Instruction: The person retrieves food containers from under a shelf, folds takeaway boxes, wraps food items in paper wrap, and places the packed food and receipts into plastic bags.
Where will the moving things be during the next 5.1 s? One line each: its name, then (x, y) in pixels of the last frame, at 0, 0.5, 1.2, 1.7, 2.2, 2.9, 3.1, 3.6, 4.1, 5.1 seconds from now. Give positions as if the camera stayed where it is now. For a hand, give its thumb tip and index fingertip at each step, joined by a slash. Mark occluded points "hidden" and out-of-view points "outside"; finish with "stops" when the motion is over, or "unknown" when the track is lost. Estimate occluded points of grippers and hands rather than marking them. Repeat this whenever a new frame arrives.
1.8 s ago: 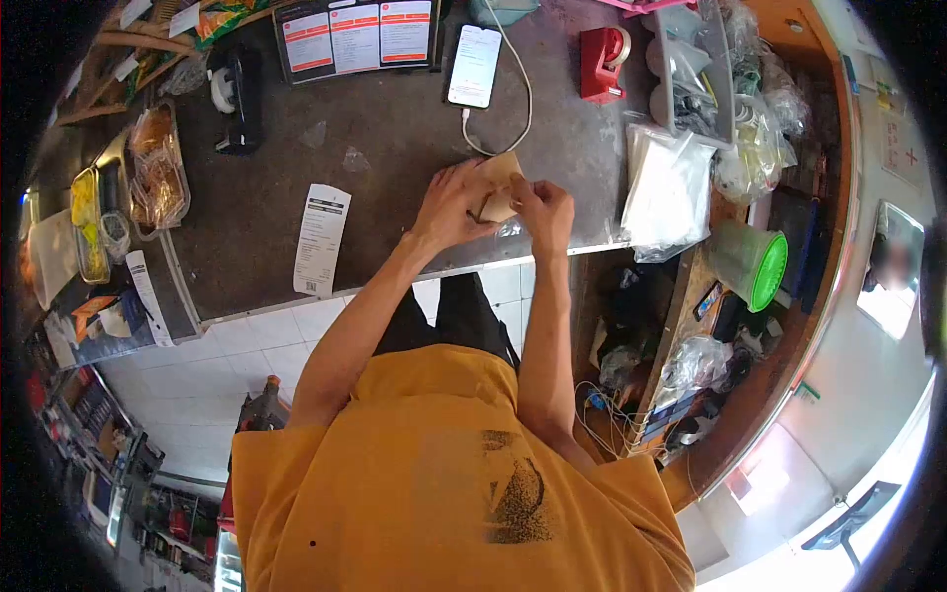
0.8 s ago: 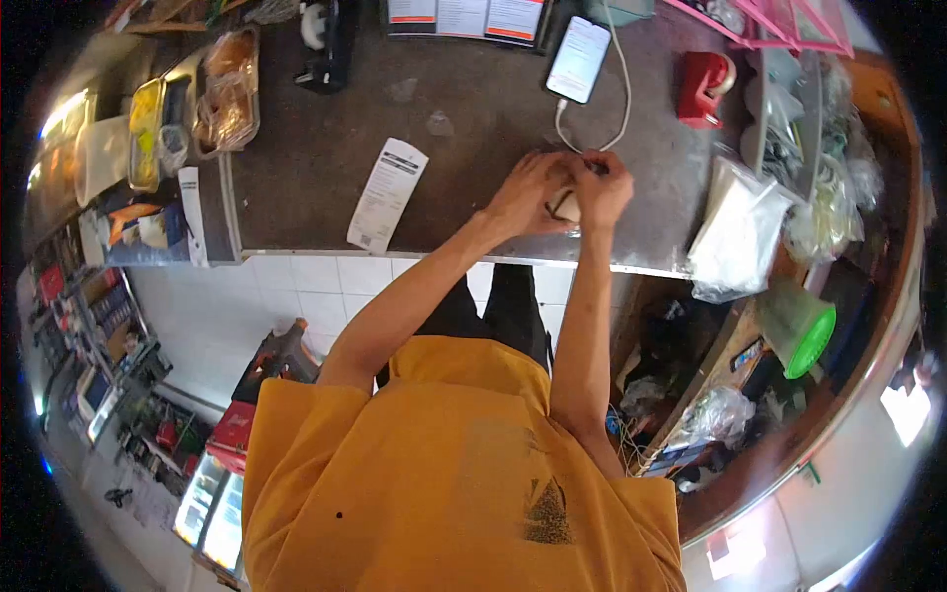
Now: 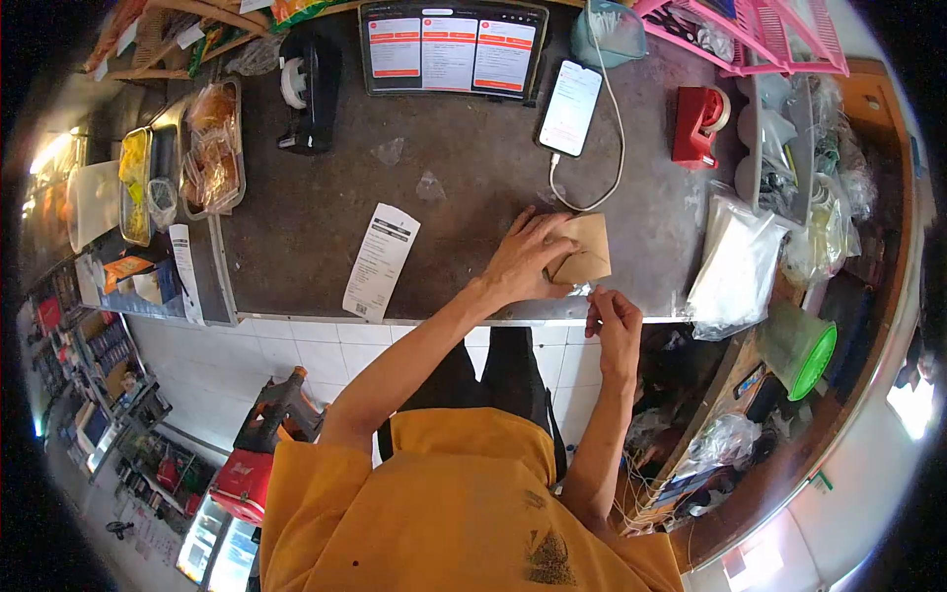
left hand: (566, 289)/(575, 248) (564, 289)/(578, 239) (566, 289)/(572, 252) (564, 293)/(580, 242) (563, 292)/(580, 248) (567, 291)/(578, 255) (567, 292)/(577, 256) (560, 293)/(585, 254) (575, 287)/(585, 252) (796, 275)/(801, 281)
right hand: (600, 289)/(588, 299) (596, 218)/(589, 221) (586, 228)/(583, 235) (583, 231)/(580, 240) (589, 257)/(584, 260) (587, 280)/(590, 283) (584, 281)/(592, 284) (586, 277)/(587, 276) (571, 300)/(576, 288) (819, 343)/(823, 343)

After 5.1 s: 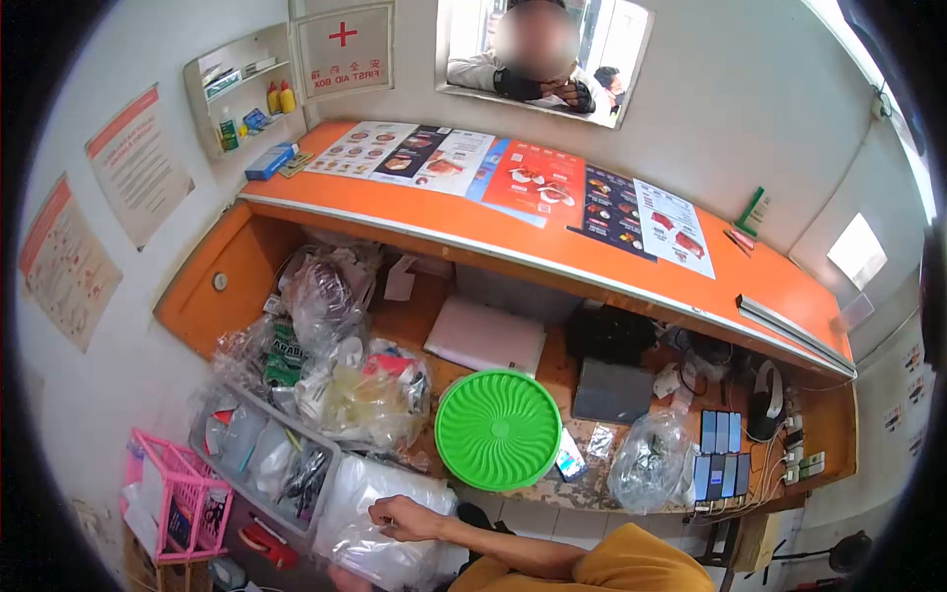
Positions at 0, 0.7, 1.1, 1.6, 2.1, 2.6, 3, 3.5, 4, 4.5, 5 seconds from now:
clear plastic bag: (377, 525) (351, 552) outside outside outside hidden outside hidden outside outside outside
left hand: (320, 553)/(328, 541) (327, 587)/(327, 555) outside outside outside unknown
right hand: (385, 531)/(387, 522) (385, 546)/(376, 538) (378, 555)/(366, 546) outside outside outside outside outside outside outside outside

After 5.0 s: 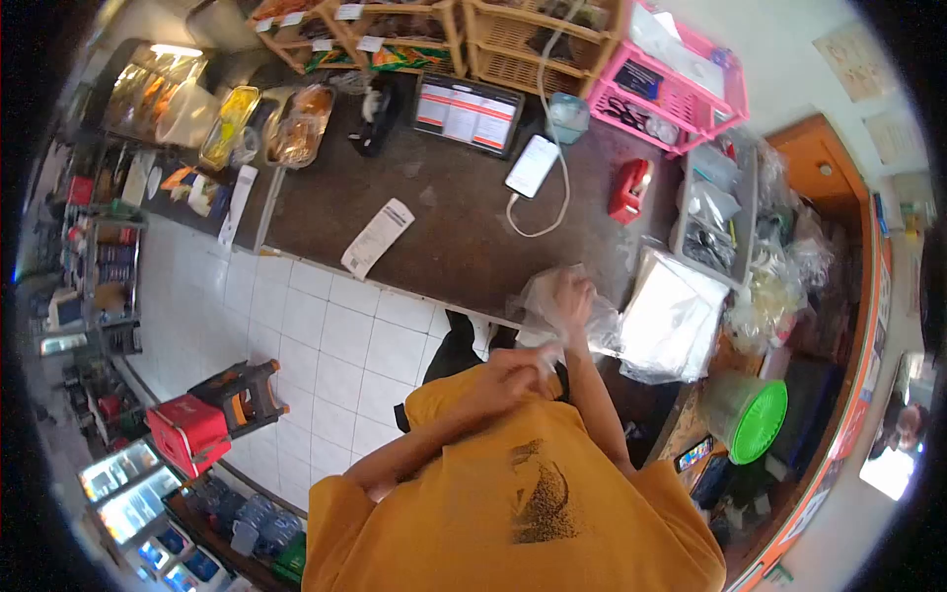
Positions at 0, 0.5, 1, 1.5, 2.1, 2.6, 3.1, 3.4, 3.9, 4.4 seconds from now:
brown paper takeaway box: (564, 296) (543, 283) (537, 288) (537, 288) (537, 288) (537, 288) (537, 288) (546, 289) (539, 287) (534, 302)
clear plastic bag: (565, 314) (542, 306) (537, 297) (546, 293) (547, 291) (521, 291) (534, 296) (537, 302) (531, 295) (478, 306)
small clear plastic packet: hidden hidden hidden (716, 200) (723, 202) (492, 304) hidden hidden hidden hidden
left hand: (527, 365)/(542, 362) (489, 332)/(491, 327) (485, 333)/(484, 313) (482, 337)/(480, 328) (488, 326)/(486, 314) (486, 309)/(484, 297) (447, 328)/(443, 303) (523, 305)/(522, 266) (547, 313)/(546, 300) (479, 279)/(492, 278)
right hand: (540, 293)/(560, 275) (526, 295)/(537, 283) (601, 333)/(610, 284) (719, 212)/(725, 211) (746, 207)/(747, 205) (495, 309)/(493, 307) (639, 283)/(636, 261) (552, 312)/(560, 268) (554, 320)/(552, 298) (554, 325)/(522, 288)

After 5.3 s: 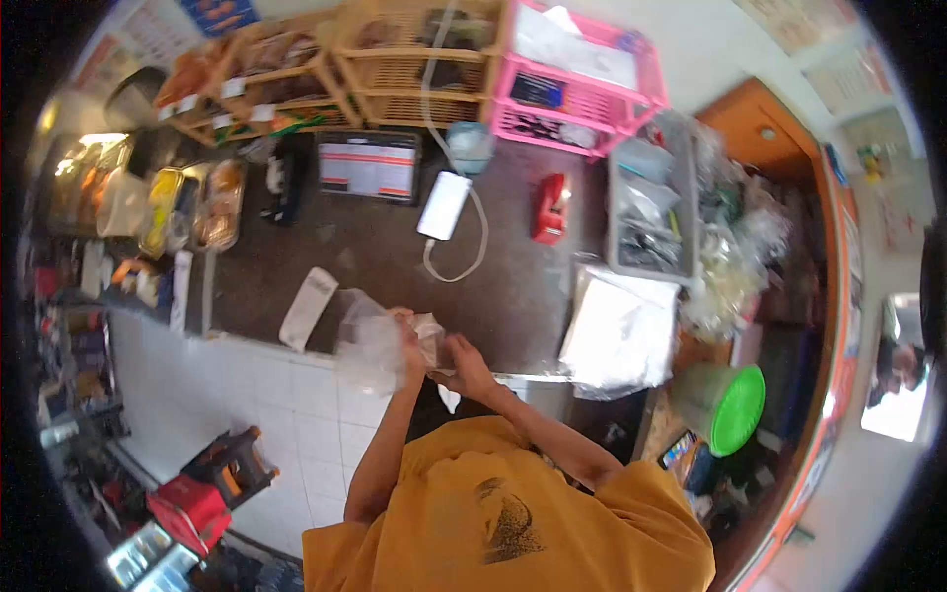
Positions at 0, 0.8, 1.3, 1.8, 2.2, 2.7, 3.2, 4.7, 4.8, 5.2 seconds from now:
brown paper takeaway box: (429, 343) hidden hidden hidden (452, 333) (455, 339) (451, 340) (438, 330) stops
clear plastic bag: (388, 343) (441, 341) (446, 342) (433, 332) (427, 325) (422, 322) (424, 314) (431, 354) stops
thin white zip tie: hidden hidden hidden (485, 176) (497, 229) (508, 283) stops
thin white zip tie: hidden hidden hidden (476, 172) (476, 225) (477, 289) (478, 346) (451, 333) (451, 334) (443, 334)
left hand: (394, 320)/(403, 319) (438, 332)/(454, 320) (427, 332)/(452, 322) (426, 322)/(451, 313) (444, 310)/(456, 310) (450, 313)/(453, 314) (450, 312)/(453, 299) (427, 358)/(429, 348) (429, 360)/(429, 350) (426, 351)/(429, 342)
right hand: (435, 375)/(441, 345) (460, 144)/(467, 137) (464, 131)/(468, 126) (484, 154)/(479, 149) (452, 298)/(451, 294) (464, 299)/(468, 292) (496, 353)/(489, 343) (455, 334)/(458, 329) (455, 334)/(458, 329) (446, 337)/(450, 330)

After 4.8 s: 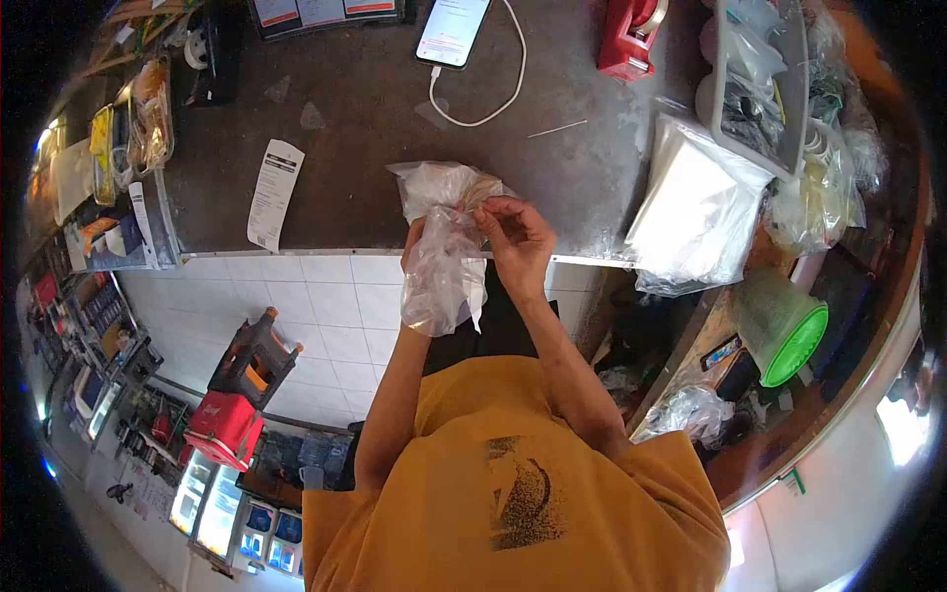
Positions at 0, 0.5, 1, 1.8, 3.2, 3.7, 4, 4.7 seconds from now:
white printed receipt: (274, 194) (274, 194) (274, 194) (274, 194) (276, 231) (583, 337) (477, 191) (496, 221)
left hand: (446, 245)/(445, 229) (441, 238)/(443, 222) (463, 255)/(478, 232) (211, 108)/(227, 101) (231, 215)/(223, 212) (524, 313)/(525, 297) (425, 202)/(420, 199) (429, 208)/(417, 192)
right hand: (483, 216)/(488, 206) (470, 221)/(475, 210) (478, 187)/(475, 169) (200, 73)/(216, 83) (283, 254)/(292, 243) (617, 326)/(614, 320) (507, 203)/(512, 196) (565, 190)/(531, 184)

